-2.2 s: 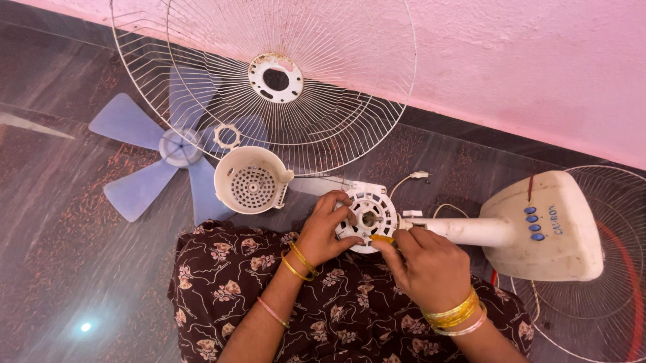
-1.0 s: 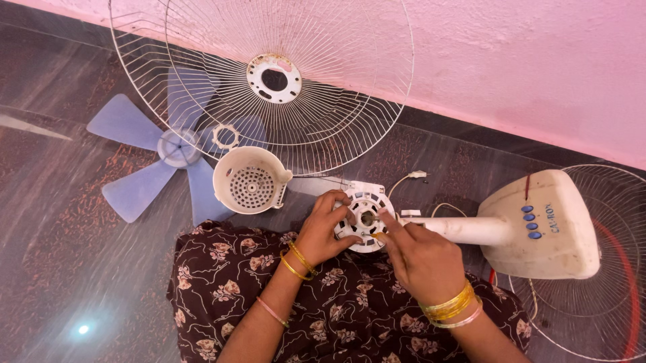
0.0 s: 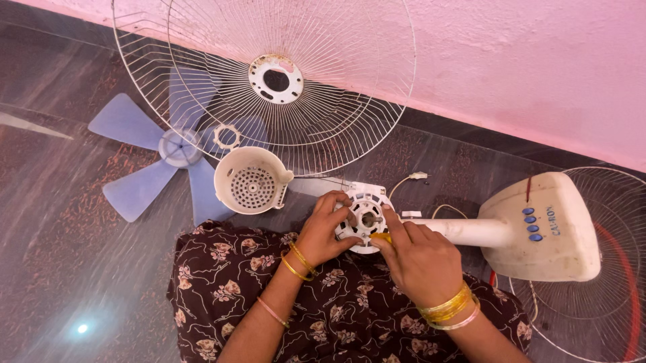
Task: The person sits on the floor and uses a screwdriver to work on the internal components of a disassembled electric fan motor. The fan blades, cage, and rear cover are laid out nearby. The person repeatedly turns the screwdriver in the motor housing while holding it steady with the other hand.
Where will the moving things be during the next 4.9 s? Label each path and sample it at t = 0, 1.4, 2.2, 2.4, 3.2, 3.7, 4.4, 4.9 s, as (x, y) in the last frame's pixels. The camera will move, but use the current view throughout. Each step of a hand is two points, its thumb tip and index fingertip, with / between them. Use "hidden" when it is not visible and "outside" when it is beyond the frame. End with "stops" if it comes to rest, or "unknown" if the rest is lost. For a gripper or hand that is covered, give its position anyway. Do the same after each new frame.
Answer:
left hand: (360, 244)/(349, 225) (361, 243)/(349, 213) stops
right hand: (373, 239)/(388, 208) (385, 254)/(389, 236) (383, 251)/(382, 224) (392, 256)/(381, 236) (371, 247)/(387, 228) (392, 261)/(378, 238) (387, 255)/(390, 240) (388, 256)/(398, 232)

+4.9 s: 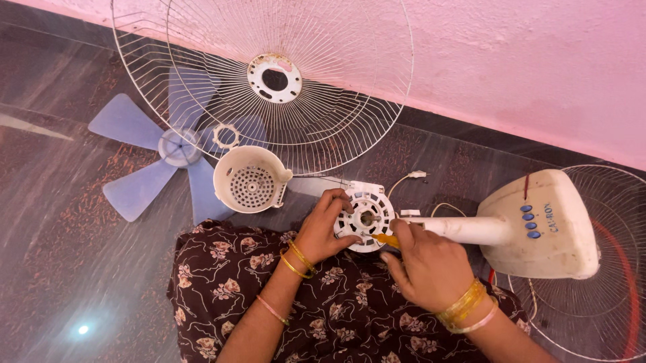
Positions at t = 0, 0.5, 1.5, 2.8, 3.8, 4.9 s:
left hand: (361, 242)/(348, 210) (361, 243)/(349, 210) (361, 242)/(349, 211) (359, 241)/(348, 210) (361, 241)/(349, 211) (359, 240)/(350, 196)
right hand: (388, 255)/(398, 231) (379, 249)/(403, 249) (387, 254)/(394, 240) (380, 243)/(403, 247) (389, 251)/(389, 239) (383, 250)/(395, 248)

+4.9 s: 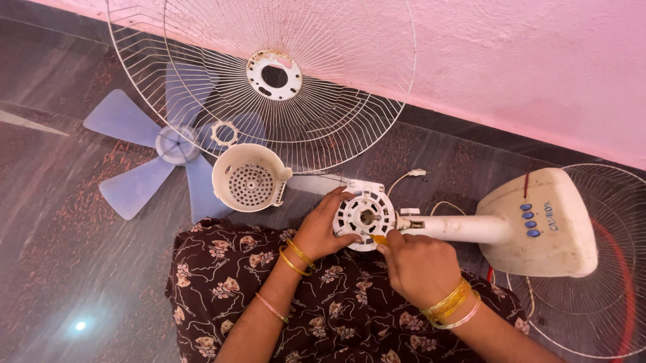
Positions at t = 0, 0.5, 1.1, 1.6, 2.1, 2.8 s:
right hand: (383, 249)/(395, 247) (390, 258)/(382, 236) (388, 257)/(382, 237) (389, 242)/(392, 228) (393, 251)/(384, 232) (394, 250)/(391, 236)

